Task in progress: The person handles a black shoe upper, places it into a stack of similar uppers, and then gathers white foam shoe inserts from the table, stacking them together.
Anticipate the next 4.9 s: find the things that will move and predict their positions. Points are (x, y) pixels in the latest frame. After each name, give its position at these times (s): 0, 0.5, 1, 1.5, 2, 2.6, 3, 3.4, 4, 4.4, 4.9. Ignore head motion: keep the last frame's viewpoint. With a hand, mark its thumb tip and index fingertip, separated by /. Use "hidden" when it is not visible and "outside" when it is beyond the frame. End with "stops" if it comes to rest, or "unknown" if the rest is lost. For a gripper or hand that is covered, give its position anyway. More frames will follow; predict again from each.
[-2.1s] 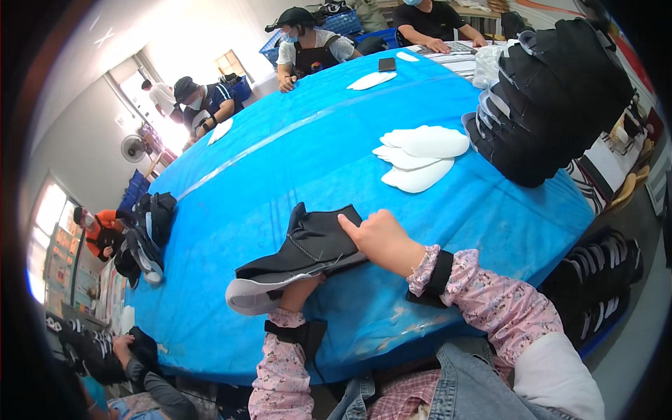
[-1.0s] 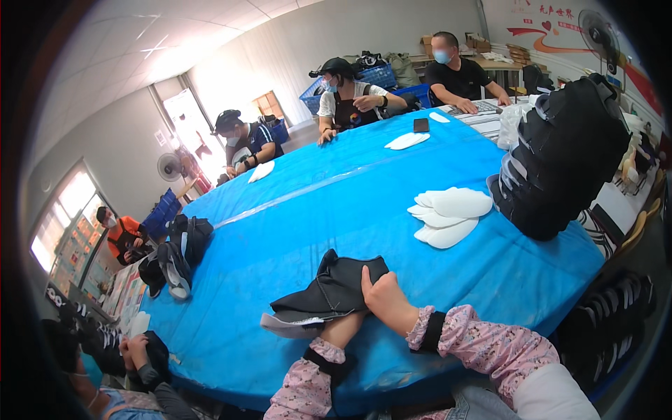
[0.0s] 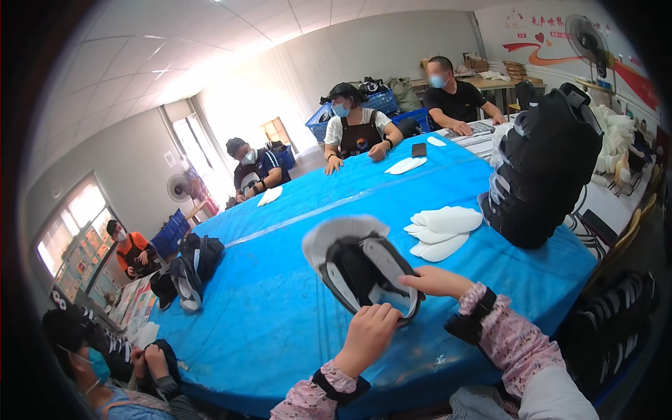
black shoe upper with gray lining: (362, 268) (404, 338) (388, 356) (380, 331) (396, 300) (390, 293) (393, 291) (395, 289) (393, 284) (401, 279) (405, 278)
left hand: (398, 322)/(395, 318) (392, 310)/(388, 307) (349, 311)/(364, 336) (364, 333)/(361, 351) (376, 281)/(371, 304) (363, 278)/(369, 297) (404, 284)/(386, 288) (397, 275)/(379, 288) (368, 261)/(368, 279) (372, 255)/(378, 273) (381, 255)/(382, 272)
right hand: (403, 283)/(412, 288) (385, 291)/(396, 301) (372, 308)/(384, 333) (395, 301)/(405, 322) (412, 261)/(417, 283) (414, 253)/(418, 279) (411, 246)/(414, 270) (412, 244)/(415, 268) (415, 241)/(419, 264) (429, 236)/(431, 261) (435, 235)/(434, 262)

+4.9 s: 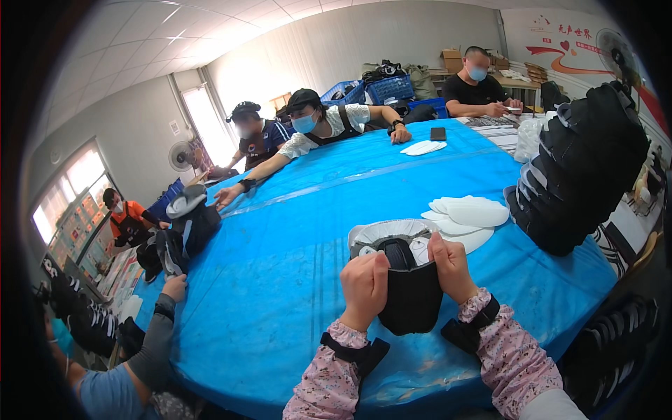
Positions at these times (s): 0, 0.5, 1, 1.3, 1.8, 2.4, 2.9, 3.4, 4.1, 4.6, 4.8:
black shoe upper with gray lining: (405, 278) (402, 278) (400, 282) (401, 282) (401, 279) (395, 272) (394, 273) (394, 271) (392, 269) (390, 274) (403, 270)
black shoe upper with gray lining: (171, 253) (171, 253) (171, 253) (171, 253) (171, 253) (289, 281) (294, 283) (308, 264) (308, 198) (351, 197) (323, 211)
left hand: (381, 255)/(382, 272) (382, 248)/(377, 272) (377, 250)/(373, 274) (379, 252)/(376, 272) (378, 254)/(373, 276) (331, 275)/(313, 252) (335, 293)/(330, 251) (321, 272)/(332, 241) (308, 228)/(315, 188) (335, 218)/(352, 192) (317, 233)/(328, 210)
right hand: (435, 235)/(434, 262) (403, 267)/(416, 264) (395, 265)/(412, 261) (392, 270)/(419, 267) (421, 233)/(423, 256) (430, 228)/(426, 254) (429, 226)/(426, 254) (425, 229)/(420, 254) (422, 232)/(420, 256) (415, 243)/(421, 265) (430, 230)/(432, 254)

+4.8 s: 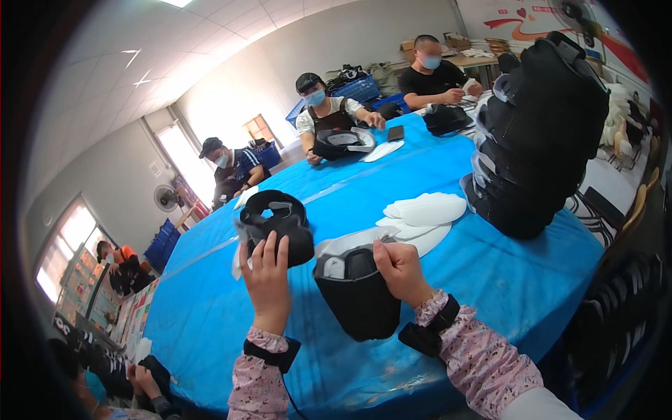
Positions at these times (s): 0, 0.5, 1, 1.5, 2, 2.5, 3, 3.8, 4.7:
black shoe upper with gray lining: (355, 286) (368, 278) (367, 295) (363, 308) (358, 298) (365, 298) stops
black shoe upper with gray lining: (275, 244) (271, 290) stops
left hand: (279, 262)/(283, 239) (345, 276)/(350, 276) (331, 258)/(349, 282) (317, 270)/(339, 303) (322, 273)/(338, 298) (326, 269)/(340, 293) (366, 282)/(349, 294) (351, 278)/(344, 298) (350, 281)/(343, 300)
right hand: (374, 245)/(384, 265) (369, 246)/(385, 266) (383, 238)/(389, 269) (378, 252)/(379, 284) (352, 288)/(376, 295) (373, 248)/(383, 270) stops

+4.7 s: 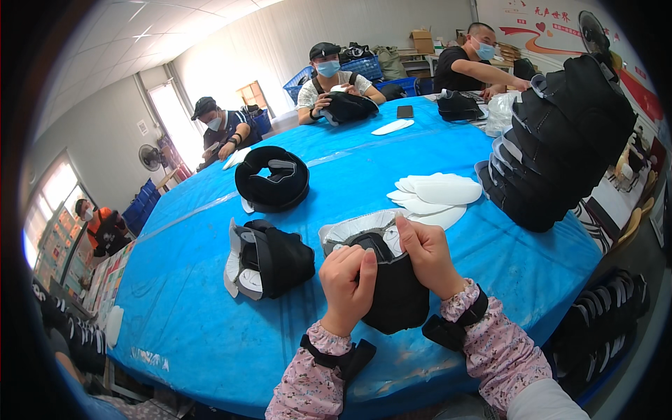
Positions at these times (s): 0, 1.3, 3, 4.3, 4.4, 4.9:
black shoe upper with gray lining: (390, 275) (385, 276) (383, 276) (388, 243) (464, 85) (602, 75)
left hand: (373, 251)/(359, 274) (379, 257)/(360, 266) (390, 276)/(372, 281) (286, 241)/(296, 231) (287, 240)/(291, 231) (316, 241)/(311, 232)
right hand: (400, 220)/(406, 246) (385, 238)/(395, 248) (394, 228)/(398, 250) (411, 202)/(408, 195) (559, 52)/(522, 36) (639, 118)/(629, 105)

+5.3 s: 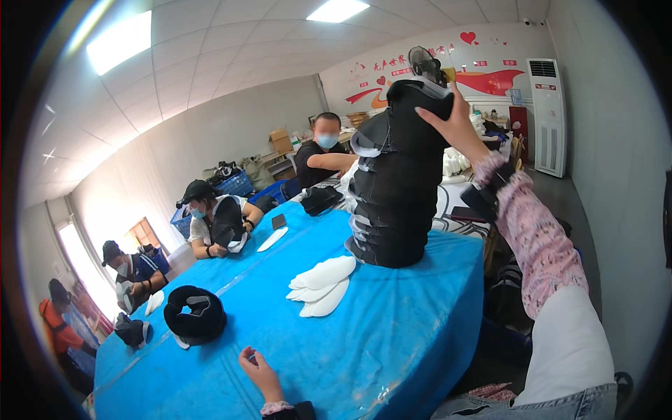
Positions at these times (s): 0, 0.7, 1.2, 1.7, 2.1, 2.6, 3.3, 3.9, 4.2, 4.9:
black shoe upper with gray lining: (407, 118) (387, 135) stops
black shoe upper with gray lining: (194, 316) (194, 316) (194, 316) (199, 314) (221, 330) (244, 339) (261, 339) (256, 339) (258, 338) (263, 336)
left hand: (256, 354)/(249, 349) (270, 359)/(265, 353) (254, 361)/(248, 357) (257, 362)/(248, 360) (260, 354)/(235, 350) (256, 361)/(233, 351) (254, 363)/(244, 349) (293, 354)/(240, 346) (297, 358)/(240, 351) (297, 362)/(242, 351)
right hand: (419, 114)/(455, 83) (386, 124)/(402, 92) (246, 352)/(237, 344) (233, 349)/(227, 339) (273, 357)/(267, 344) (301, 341)/(286, 320) (301, 347)/(288, 328) (304, 356)/(308, 349) (301, 348)/(307, 345) (306, 340)/(294, 320)

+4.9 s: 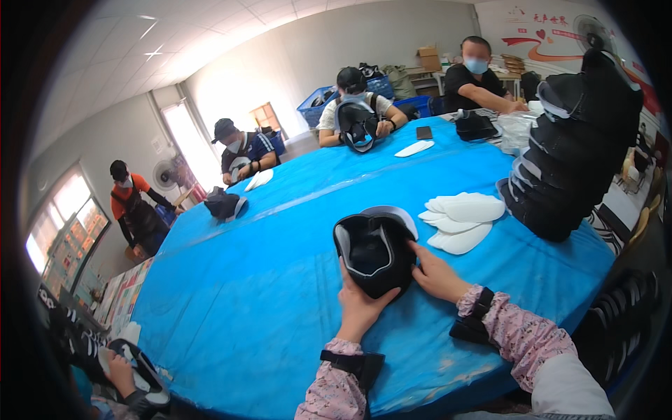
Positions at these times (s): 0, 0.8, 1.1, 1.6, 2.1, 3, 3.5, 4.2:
black shoe upper with gray lining: (375, 250) (387, 250) (387, 249) (369, 243) (376, 231) (342, 235) (330, 243) (333, 240)
left hand: (395, 289)/(340, 258) (394, 289)/(338, 254) (392, 290)/(356, 261) (353, 267)/(330, 257) (317, 270)/(341, 258) (320, 270)/(323, 260) (310, 274)/(319, 261) (308, 273)/(317, 260)
right hand: (414, 269)/(411, 242) (418, 236)/(419, 219) (407, 248)/(403, 232) (416, 239)/(422, 217) (426, 225)/(434, 214) (413, 243)/(411, 225) (435, 226)/(437, 213) (444, 239)/(455, 217)

